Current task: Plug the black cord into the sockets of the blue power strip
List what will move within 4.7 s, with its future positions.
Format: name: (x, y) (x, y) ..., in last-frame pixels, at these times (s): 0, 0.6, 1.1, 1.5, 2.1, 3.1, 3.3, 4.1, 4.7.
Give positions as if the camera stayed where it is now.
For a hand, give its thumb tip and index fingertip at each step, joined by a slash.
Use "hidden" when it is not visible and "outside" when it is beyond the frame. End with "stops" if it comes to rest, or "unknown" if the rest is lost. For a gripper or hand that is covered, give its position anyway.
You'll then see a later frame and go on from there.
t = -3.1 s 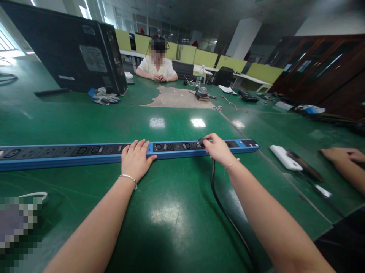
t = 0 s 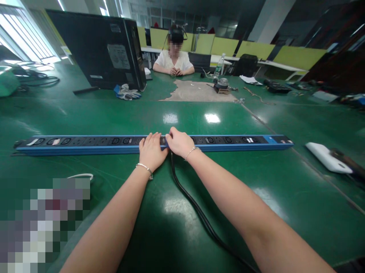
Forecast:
black power cord with plug: (184, 191) (184, 191) (148, 197) (147, 202) (147, 200) (170, 197) (172, 196) (171, 199) (173, 201)
left hand: (166, 146)/(161, 135) (174, 138)/(172, 138) (142, 127)/(136, 126) (139, 138)/(134, 137) (141, 138)/(136, 137) (173, 134)/(167, 133) stops
right hand: (169, 136)/(169, 137) (189, 150)/(187, 139) (188, 150)/(186, 139) (189, 150)/(187, 139) (191, 151)/(187, 139) (192, 152)/(189, 137) (194, 152)/(191, 136) (198, 150)/(195, 132) (220, 148)/(219, 136)

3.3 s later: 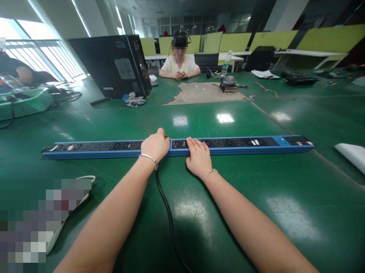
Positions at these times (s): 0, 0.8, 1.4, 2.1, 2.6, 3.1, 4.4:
black power cord with plug: (165, 201) (165, 204) (166, 206) (191, 200) (191, 202) (195, 206) (202, 205)
left hand: (168, 139)/(164, 138) (168, 141)/(164, 140) (169, 140)/(165, 139) (197, 137)/(194, 135) (199, 138)/(195, 135) (203, 139)/(199, 135) (187, 153)/(182, 139)
right hand: (190, 156)/(187, 139) (195, 154)/(192, 136) (220, 152)/(218, 138) (218, 151)/(218, 138) (218, 150)/(218, 138) (217, 150)/(213, 138) (196, 145)/(197, 143)

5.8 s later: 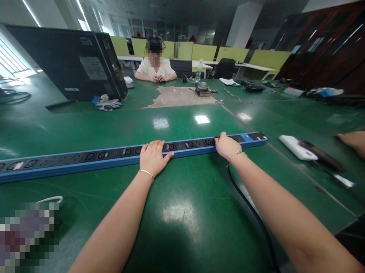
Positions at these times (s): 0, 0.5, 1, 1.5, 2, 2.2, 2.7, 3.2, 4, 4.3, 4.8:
black power cord with plug: (241, 193) (259, 194) (270, 196) (268, 194) (279, 195) (276, 195) (276, 196) (279, 194) (270, 196) (259, 199) (248, 197)
right hand: (217, 139)/(221, 139) (236, 126)/(239, 127) (243, 134)/(246, 135) (241, 136)/(245, 136) (253, 127)/(255, 129) (252, 132)/(255, 133) (248, 136)/(252, 136) (251, 127)/(253, 129) (243, 132)/(246, 134) (227, 132)/(229, 135) (218, 136)/(222, 136)

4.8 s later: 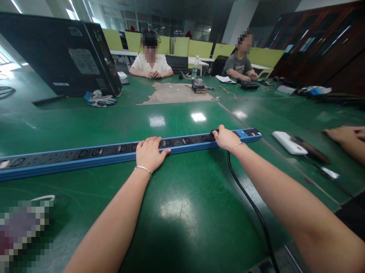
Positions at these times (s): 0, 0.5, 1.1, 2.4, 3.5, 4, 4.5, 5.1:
black power cord with plug: (243, 190) (243, 191) (241, 192) (210, 190) (202, 193) (202, 186) (175, 195) (172, 199)
left hand: (169, 149)/(161, 139) (169, 149)/(162, 139) (169, 149)/(162, 138) (170, 148)/(162, 138) (146, 154)/(136, 140) (146, 154)/(137, 140) (146, 154)/(137, 140) (143, 153)/(137, 141)
right hand: (214, 132)/(218, 132) (215, 132)/(219, 133) (215, 131)/(218, 132) (180, 134)/(181, 135) (177, 138)/(180, 137) (172, 121)/(174, 123) (146, 138)/(147, 138) (142, 143)/(145, 140)

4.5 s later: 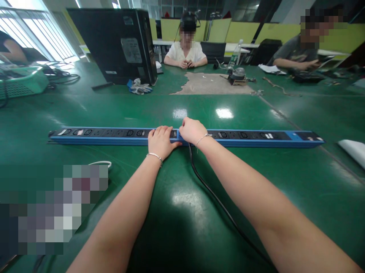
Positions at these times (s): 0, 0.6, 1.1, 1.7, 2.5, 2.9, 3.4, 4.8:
black power cord with plug: (205, 186) (202, 189) (206, 195) (194, 200) (164, 222) (163, 218) (161, 217) (153, 190)
left hand: (180, 142)/(173, 128) (178, 141)/(173, 128) (176, 130)/(173, 124) (178, 135)/(182, 137) (162, 132)/(158, 129) (162, 129)/(158, 128) (162, 129)/(161, 131) (149, 129)/(145, 129)
right hand: (182, 127)/(182, 126) (178, 131)/(180, 128) (184, 122)/(187, 122) (190, 135)/(184, 129) (206, 143)/(204, 132) stops

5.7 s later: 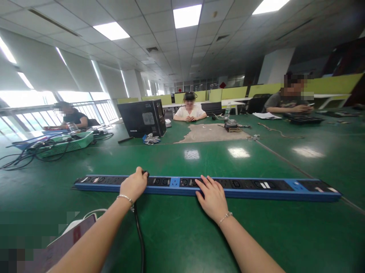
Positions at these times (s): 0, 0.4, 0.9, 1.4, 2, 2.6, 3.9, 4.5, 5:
black power cord with plug: (139, 230) (146, 229) (157, 240) (161, 238) (164, 224) (169, 244) (226, 244) (220, 251) (231, 249)
left hand: (147, 172)/(144, 174) (159, 171)/(156, 174) (173, 178)/(169, 186) (175, 181)/(172, 189) (169, 175)/(170, 180) (166, 187)/(169, 176) (167, 182)/(168, 176) stops
right hand: (199, 190)/(196, 181) (199, 190)/(195, 181) (198, 190)/(196, 181) (198, 190)/(196, 181) (174, 187)/(175, 178) (171, 181)/(171, 182) (202, 178)/(207, 176) (202, 180)/(206, 179) (209, 166)/(215, 165)

